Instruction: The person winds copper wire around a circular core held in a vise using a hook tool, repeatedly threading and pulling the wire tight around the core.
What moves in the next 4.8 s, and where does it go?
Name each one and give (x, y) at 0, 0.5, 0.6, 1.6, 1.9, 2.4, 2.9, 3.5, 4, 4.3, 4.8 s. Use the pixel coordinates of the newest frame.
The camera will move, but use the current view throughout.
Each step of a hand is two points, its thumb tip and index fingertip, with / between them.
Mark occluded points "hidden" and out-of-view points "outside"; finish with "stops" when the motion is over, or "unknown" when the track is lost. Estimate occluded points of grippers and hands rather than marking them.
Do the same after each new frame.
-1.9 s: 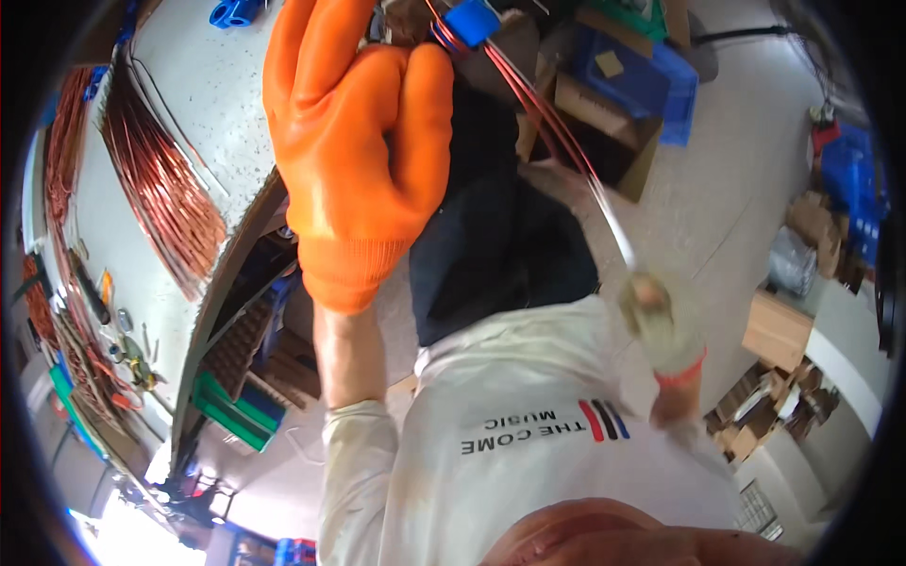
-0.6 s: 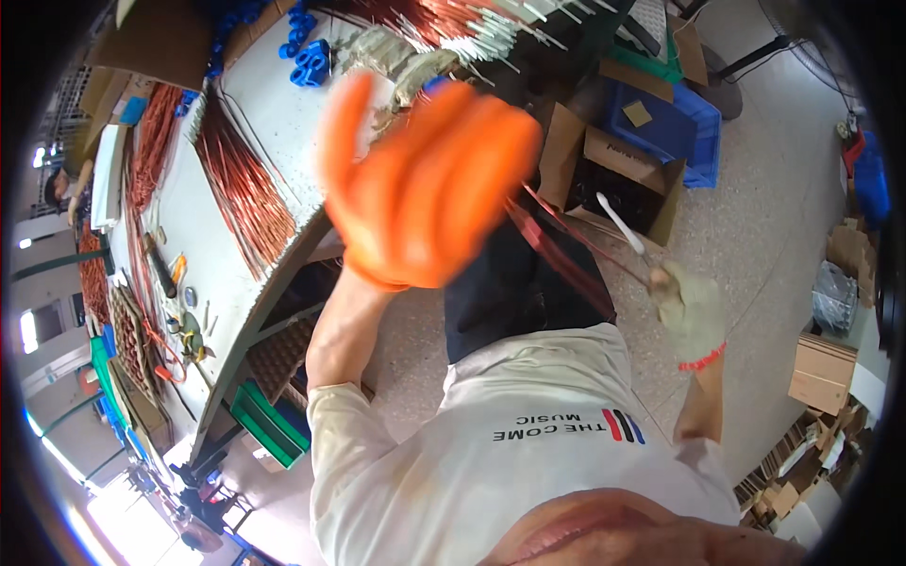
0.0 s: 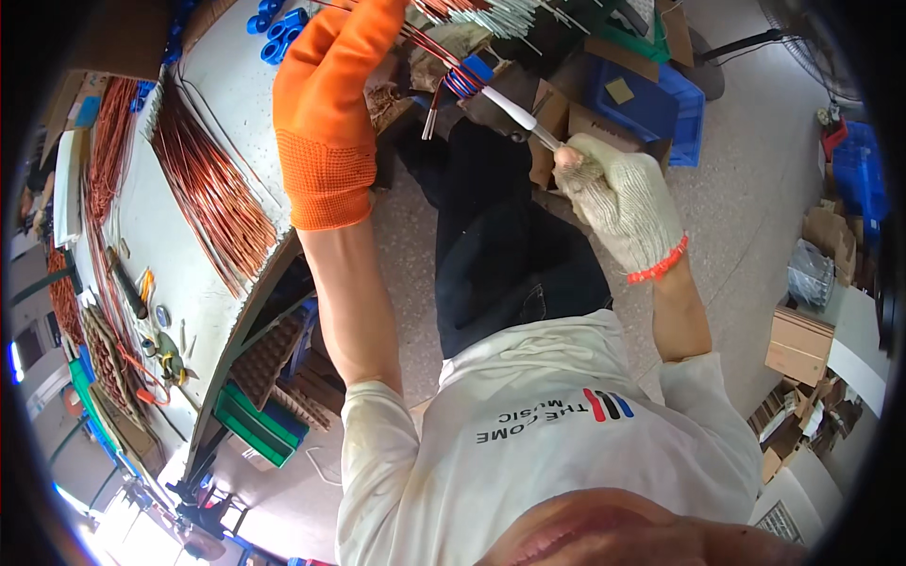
white-tipped hook tool: (527, 120) (525, 129) (529, 126) (518, 108) (509, 91) (583, 170) (630, 261) (537, 192) (607, 207) (535, 161) (497, 140)
bunch of copper wire strands: (432, 50) (410, 50) (406, 41) (434, 49) (438, 51) (448, 72) (469, 123) (438, 94) (454, 68) (468, 44) (449, 73)
left hand: outside (320, 24)/outside (299, 29)/outside outside outside outside outside (370, 28)/outside (516, 36)/(514, 11) outside outside
right hand: (552, 156)/(566, 179) (557, 159)/(566, 178) (559, 159)/(565, 178) (548, 146)/(559, 155) (551, 144)/(546, 131) (602, 210)/(617, 216) (651, 299)/(654, 321) (580, 234)/(575, 270) (636, 236)/(634, 256) (567, 190)/(571, 204) (547, 198)/(529, 219)

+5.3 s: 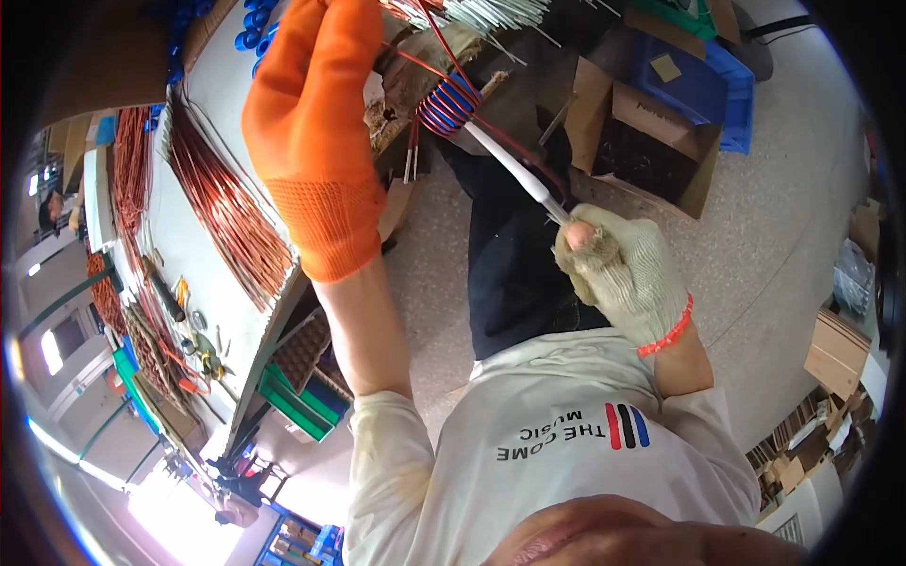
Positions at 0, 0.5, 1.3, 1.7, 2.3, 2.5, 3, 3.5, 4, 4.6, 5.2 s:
white-tipped hook tool: (534, 185) (650, 259) (644, 256) (470, 105) (758, 62) (525, 199) (597, 127) (634, 85) (669, 103) (577, 128) (594, 77)
blue ring core: (447, 105) (447, 105) (447, 105) (425, 114) (472, 92) (477, 75) (441, 158) (415, 125) (435, 92) (450, 102) (446, 113)
bunch of copper wire strands: (447, 92) (459, 136) (449, 149) (430, 121) (491, 82) (503, 46) (315, 138) (327, 250) (338, 228) (353, 216) (396, 125)
metal vise handle: (556, 120) (556, 120) (556, 120) (556, 120) (556, 120) (556, 120) (498, 199) (501, 192) (572, 118) (506, 180) hidden
left hand: outside outside (368, 123)/(304, 13) (427, 133)/(462, 53) (513, 103)/(535, 4) (483, 109)/(486, 33) (399, 201)/(370, 74) (394, 182)/(354, 123) (428, 138)/(394, 91) (436, 120)/(381, 70) (361, 79)/(320, 34)
right hand: (563, 229)/(565, 254) (666, 326)/(662, 337) (677, 267)/(668, 309) (497, 198)/(526, 142) (699, 115)/(660, 87) (564, 224)/(574, 236) (553, 215)/(567, 163) (536, 127)/(547, 90) (555, 162)/(561, 117) (474, 228)/(491, 234) (571, 148)/(557, 144)

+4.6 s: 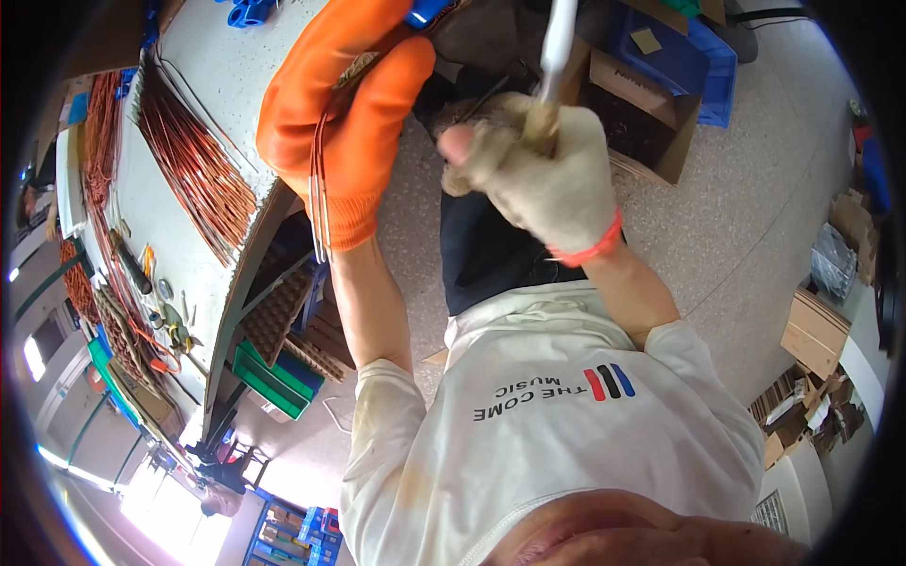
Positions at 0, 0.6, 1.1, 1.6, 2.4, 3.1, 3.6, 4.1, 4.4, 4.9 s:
white-tipped hook tool: (556, 50) (572, 17) (572, 92) (565, 81) (551, 90) (523, 28) (673, 211) (545, 70) (529, 59) (500, 45)
bunch of copper wire strands: (320, 130) (372, 28) (344, 46) (324, 27) (301, 36) (250, 78) (507, 32) (403, 7) stops
left hand: (412, 31)/outside outside (311, 67)/(303, 38) (343, 35)/(286, 9) (305, 28)/(253, 9) outside (341, 54)/outside outside outside outside
right hand: (449, 148)/(467, 158) (549, 81)/(534, 82) (592, 134)/(598, 137) (579, 131)/(586, 128) (571, 131)/(577, 141) (563, 93)/(587, 82) (667, 264)/(661, 280) (556, 122)/(593, 131) (555, 118)/(587, 119) (530, 102)/(563, 102)

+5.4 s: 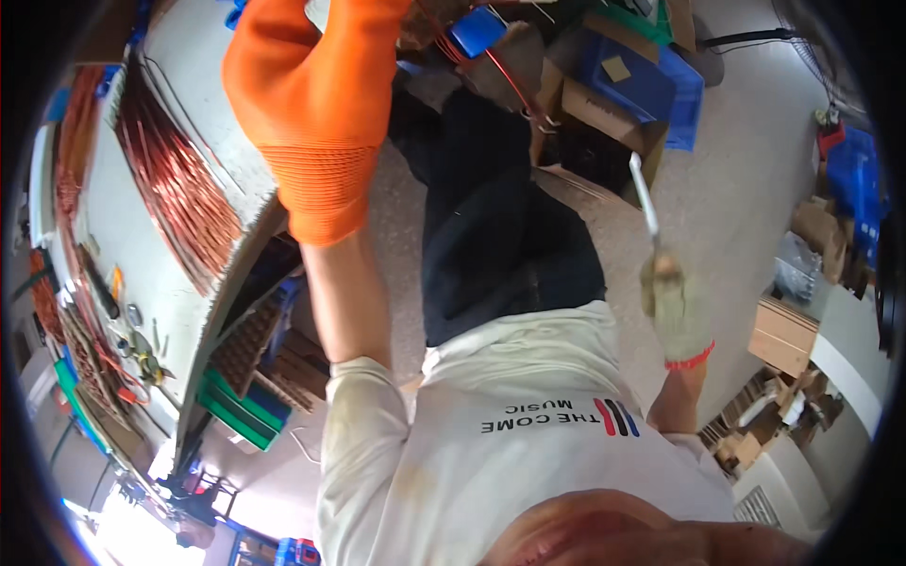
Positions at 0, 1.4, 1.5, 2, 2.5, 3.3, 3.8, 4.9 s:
white-tipped hook tool: (648, 215) (420, 24) outside (562, 133) (527, 104) (570, 202) (511, 93) (494, 104)
bunch of copper wire strands: (495, 64) (446, 42) (441, 40) (465, 13) (470, 21) (451, 35) (480, 25) (463, 42)
left hand: outside (464, 82)/outside (471, 87)/outside outside outside outside outside outside
right hand: (656, 263)/(645, 277) (462, 37)/outside outside (587, 182)/(591, 188) (553, 154)/(557, 181) (601, 235)/(594, 251) (544, 145)/(538, 171) (531, 157)/(508, 194)

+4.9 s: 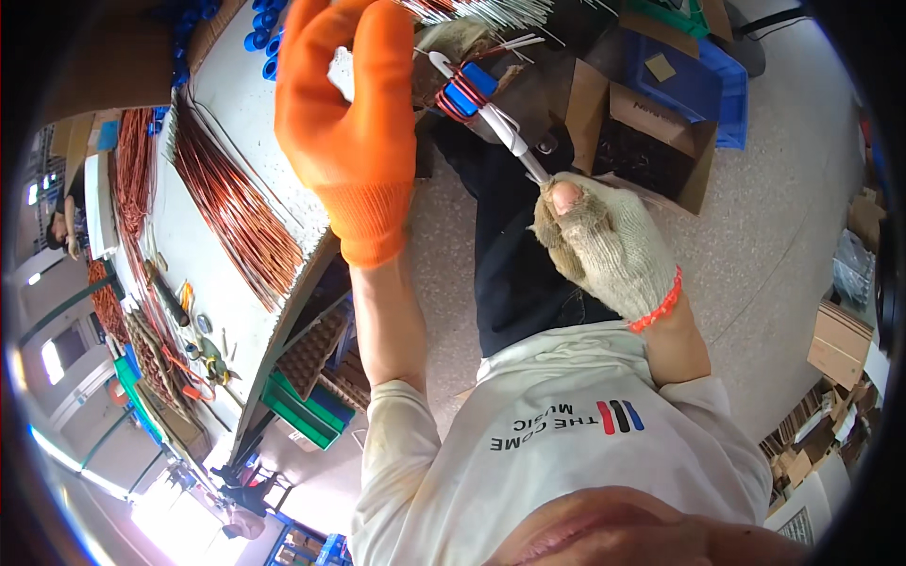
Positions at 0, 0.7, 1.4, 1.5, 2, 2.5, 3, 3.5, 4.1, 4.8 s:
white-tipped hook tool: (511, 140) (564, 191) hidden hidden outside (573, 131) (647, 101) (539, 88) outside (670, 3)
blue ring core: (466, 91) (457, 87) outside outside hidden hidden hidden hidden hidden hidden
bunch of copper wire strands: (464, 89) (455, 91) outside outside hidden hidden hidden hidden hidden hidden
blue ring core: hidden hidden hidden hidden (265, 77) (447, 86) (457, 88) (460, 94) stops
metal vise handle: hidden hidden (520, 158) (520, 158) (520, 158) (515, 175) (510, 192) (533, 154) (557, 114) (557, 114)
left hand: (392, 10)/(399, 12) (457, 127)/(451, 52) (324, 91)/(280, 64) (277, 91)/(250, 59) (277, 97)/(258, 72) (466, 112)/(391, 49) (471, 126)/(421, 61) (469, 131)/(372, 58) (467, 242)/(453, 204) (550, 242)/(550, 212)
right hand: (549, 192)/(534, 227) (608, 234)/(606, 247) outside outside (633, 56)/(625, 48) (532, 213)/(521, 197) (578, 168)/(560, 133) (554, 148)/(558, 90) (611, 24)/(606, 11) (635, 15)/(623, 19)

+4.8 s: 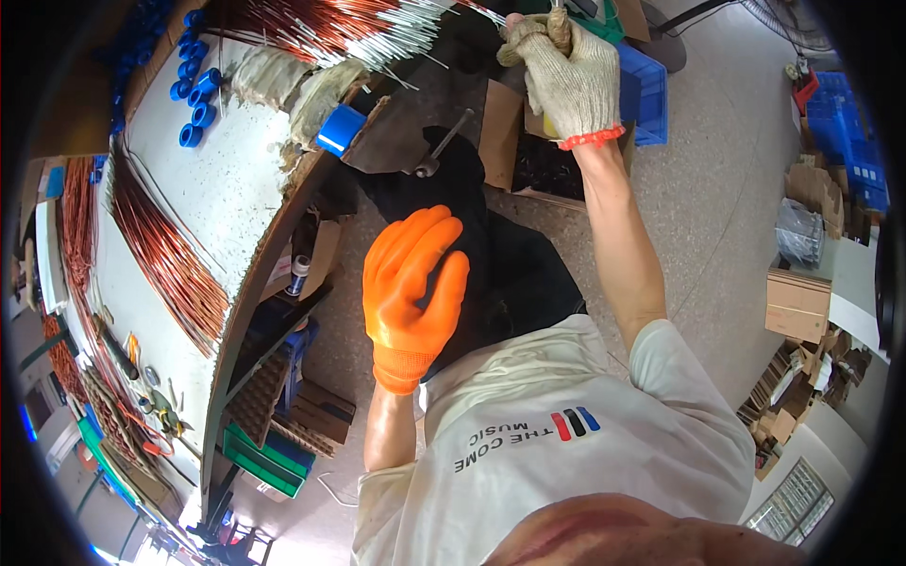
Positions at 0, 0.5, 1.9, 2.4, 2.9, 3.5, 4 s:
white-tipped hook tool: (558, 8) outside (670, 285) (419, 172) (462, 169) (495, 78) hidden
bunch of copper wire strands: (481, 11) outside (560, 232) (436, 256) (401, 237) (423, 117) (385, 133)
left hand: (457, 258)/(451, 229) (471, 254)/(468, 229) (527, 196)/(544, 185) (362, 212)/(382, 189) (343, 224)/(353, 185) (240, 160)/(246, 136) (252, 133)/(232, 105)
right hand: (522, 27)/(513, 33) (544, 2)/(534, 3) (640, 315)/(636, 320) (426, 244)/(429, 244) (426, 245)/(431, 229) (473, 143)/(469, 119) (438, 112)/(428, 100)

